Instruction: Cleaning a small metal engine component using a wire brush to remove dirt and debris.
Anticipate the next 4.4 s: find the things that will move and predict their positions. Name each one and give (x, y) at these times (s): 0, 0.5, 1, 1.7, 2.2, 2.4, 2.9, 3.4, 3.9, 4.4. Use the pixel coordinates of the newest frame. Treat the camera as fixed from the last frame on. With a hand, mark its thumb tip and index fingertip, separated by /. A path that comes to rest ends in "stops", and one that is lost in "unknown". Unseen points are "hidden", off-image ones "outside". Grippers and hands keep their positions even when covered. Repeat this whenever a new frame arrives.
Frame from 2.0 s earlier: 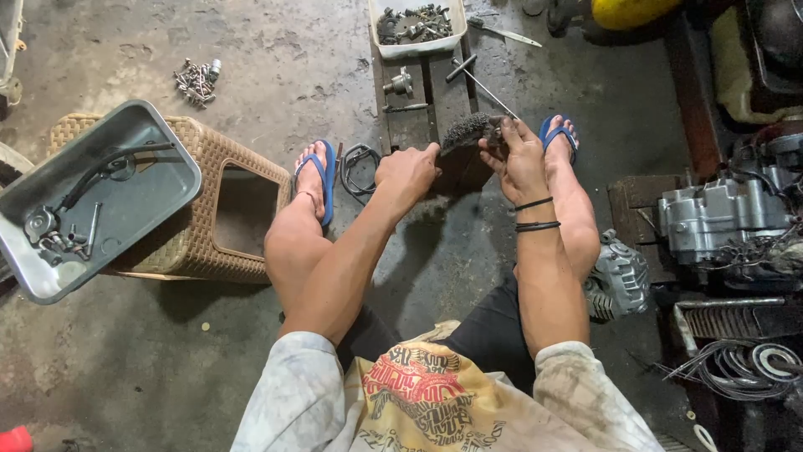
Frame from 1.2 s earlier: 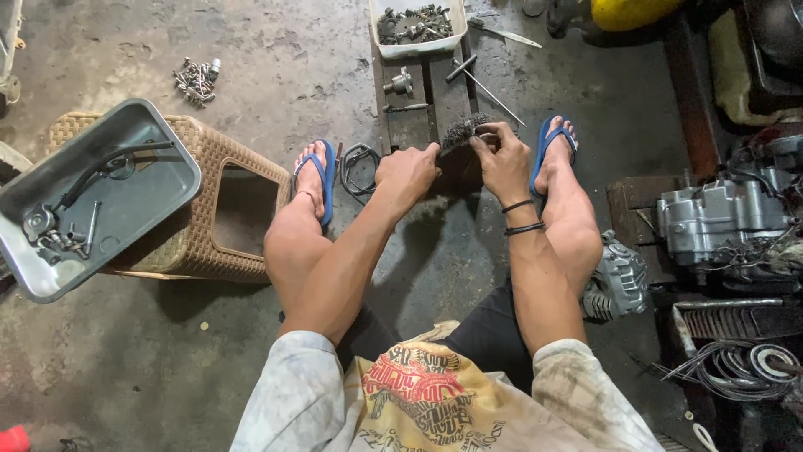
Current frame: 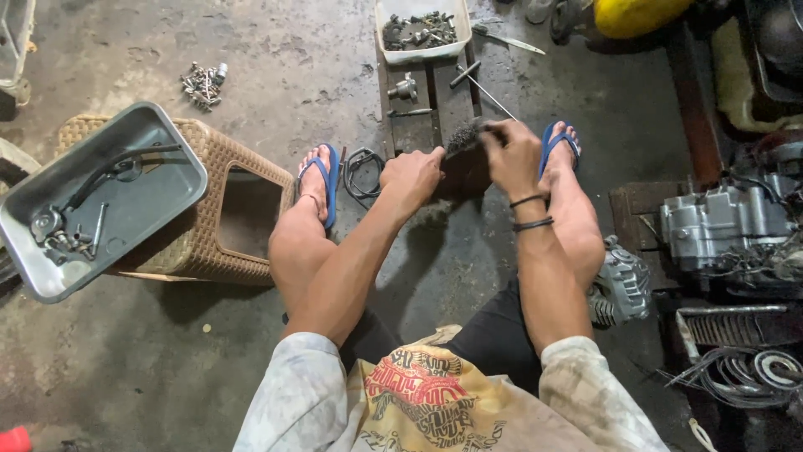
small metal engine part (rocker arm): (493, 134) (502, 127) (498, 133) (497, 130) (522, 124) (512, 128) (495, 134) (492, 128) (480, 133) (503, 123)
right hand: (482, 137)/(486, 130) (495, 132)/(500, 125) (490, 137)/(496, 130) (485, 134)/(491, 126) (515, 129)/(521, 123) (520, 125)/(519, 125) (506, 128)/(504, 131) (487, 131)/(489, 123) (477, 141)/(479, 132) (499, 130)/(501, 121)

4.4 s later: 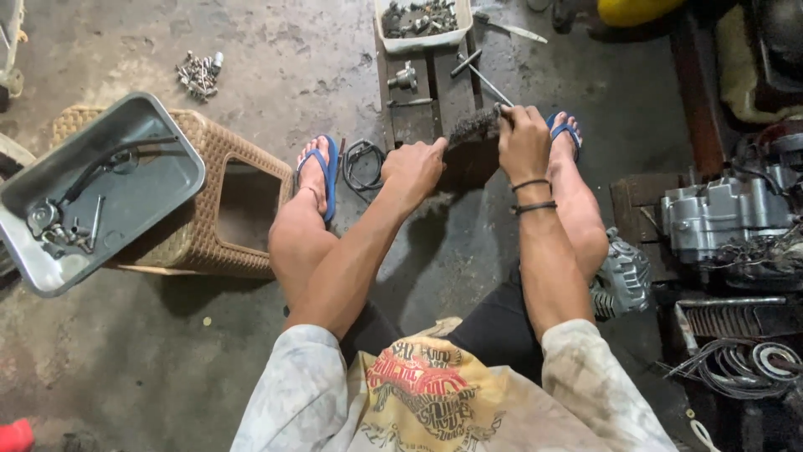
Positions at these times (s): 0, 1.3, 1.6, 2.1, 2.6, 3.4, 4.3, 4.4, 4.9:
small metal engine part (rocker arm): (503, 114) (495, 121) (504, 116) (496, 123) (504, 127) (494, 139) (465, 133) (489, 124) (491, 123)
right hand: (499, 122)/(501, 112) (495, 124)/(490, 117) (503, 123)/(500, 118) (495, 132)/(491, 120) (515, 126)/(514, 123) (509, 131)/(502, 131) (466, 138)/(465, 130) (487, 126)/(487, 122) (485, 128)/(485, 120)

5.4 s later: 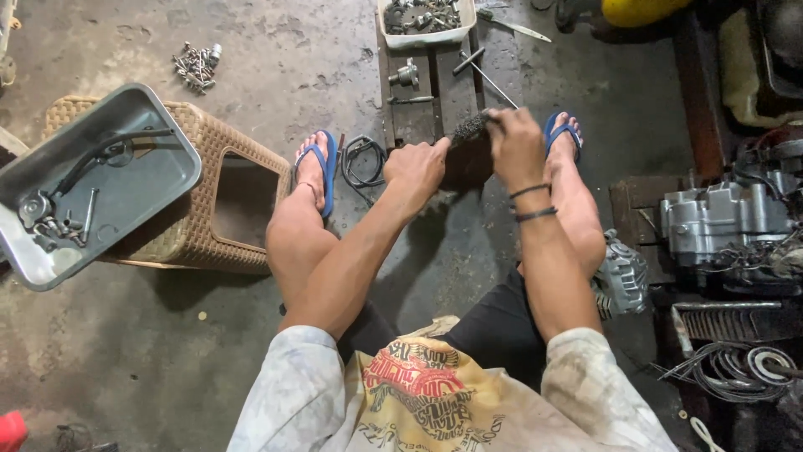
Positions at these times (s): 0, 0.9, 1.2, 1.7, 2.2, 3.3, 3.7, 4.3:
small metal engine part (rocker arm): (491, 119) (473, 126) (481, 125) (503, 118) (475, 123) (486, 121) (499, 118) (485, 121)
right hand: (489, 126)/(489, 118) (476, 130)/(473, 123) (480, 132)/(476, 129) (500, 120)/(500, 115) (478, 131)/(473, 121) (484, 130)/(483, 125) (501, 125)/(497, 115) (487, 130)/(485, 124)

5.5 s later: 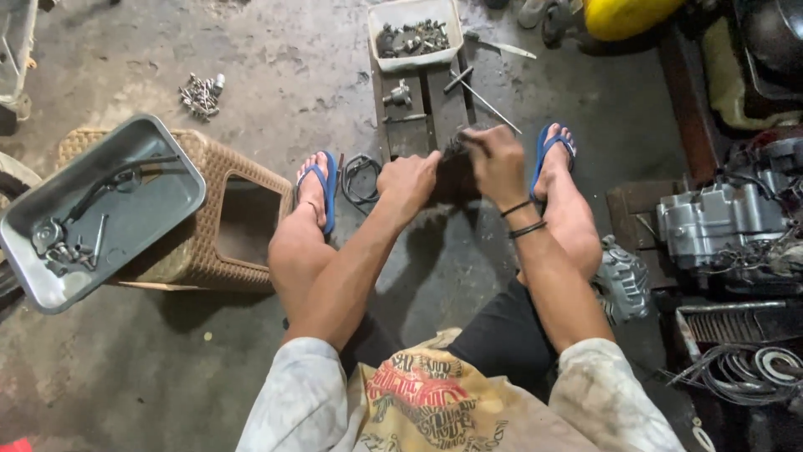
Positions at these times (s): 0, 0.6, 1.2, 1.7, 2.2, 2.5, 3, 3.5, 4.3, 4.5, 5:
small metal engine part (rocker arm): (467, 137) (508, 120) (495, 140) (483, 149) (493, 138) (500, 131) (472, 138) (469, 140) (483, 136) (476, 134) (471, 139)
right hand: (467, 144)/(466, 138) (506, 126)/(508, 121) (506, 135)/(505, 136) (492, 139)/(492, 139) (483, 139)/(486, 125) (492, 132)/(498, 124) (464, 145)/(467, 135) (472, 145)/(467, 136) (485, 141)/(480, 132) (477, 144)/(468, 130) (475, 146)/(466, 133)

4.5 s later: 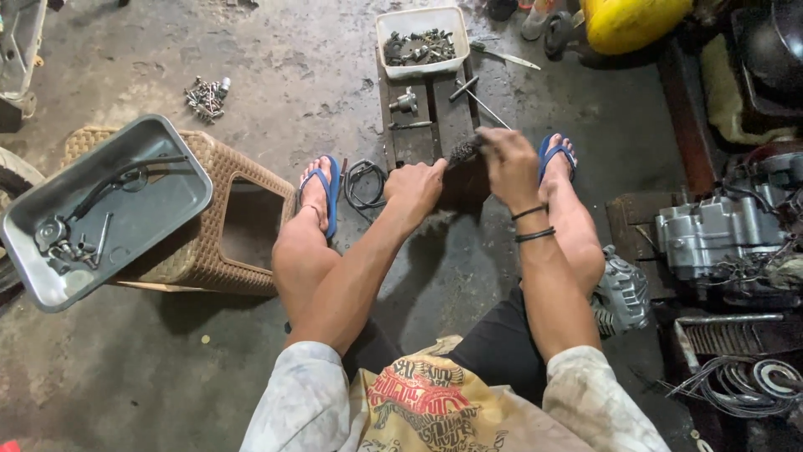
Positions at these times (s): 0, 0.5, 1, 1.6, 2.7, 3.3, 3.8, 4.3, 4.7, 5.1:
small metal engine part (rocker arm): (484, 138) (479, 143) (503, 135) (473, 147) (493, 141) (467, 152) (497, 139) (474, 140) (462, 152) (467, 149)
right hand: (485, 148)/(476, 134) (483, 150)/(473, 137) (501, 141)/(494, 130) (477, 152)/(467, 140) (502, 143)/(486, 135) (473, 155)/(461, 146) (504, 143)/(492, 135) (480, 145)/(467, 136) (465, 153)/(454, 147) (477, 151)/(461, 144)

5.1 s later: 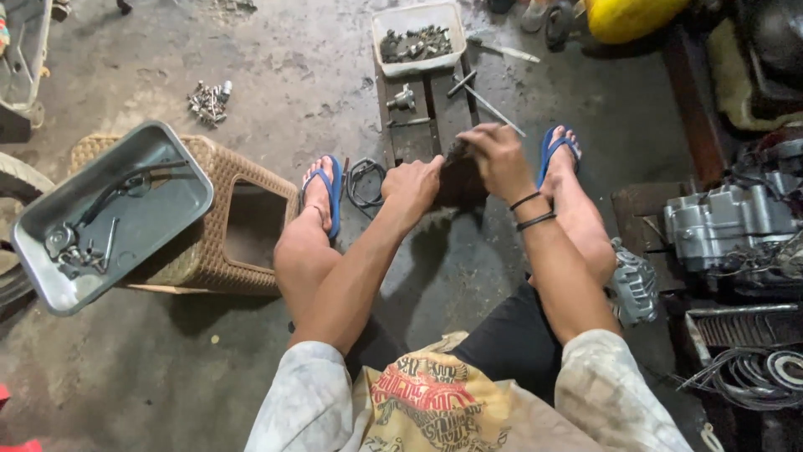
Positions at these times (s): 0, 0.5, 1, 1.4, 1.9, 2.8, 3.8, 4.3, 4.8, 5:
wire brush with red handle: (454, 152) (461, 145) (456, 148) (457, 146) (456, 147) (455, 147) (450, 147) (442, 136) stops
small metal engine part (rocker arm): (465, 144) (506, 125) (529, 125) (498, 146) (490, 146) (485, 145) (491, 145) (495, 147) (485, 145) (472, 150)
left hand: (426, 172)/(431, 177) (427, 170)/(432, 174) (425, 172)/(428, 176) (432, 178)/(426, 173) (425, 172)/(426, 175) (423, 170)/(427, 173) (426, 172)/(420, 158) (412, 160)/(408, 147) (468, 168)/(458, 139) (472, 168)/(466, 137)
right hand: (476, 146)/(459, 139) (511, 129)/(500, 121) (529, 128)/(525, 115) (509, 141)/(504, 138) (501, 143)/(497, 138) (496, 146)/(491, 137) (501, 144)/(496, 136) (507, 142)/(499, 133) (493, 146)/(493, 138) (480, 150)/(485, 141)

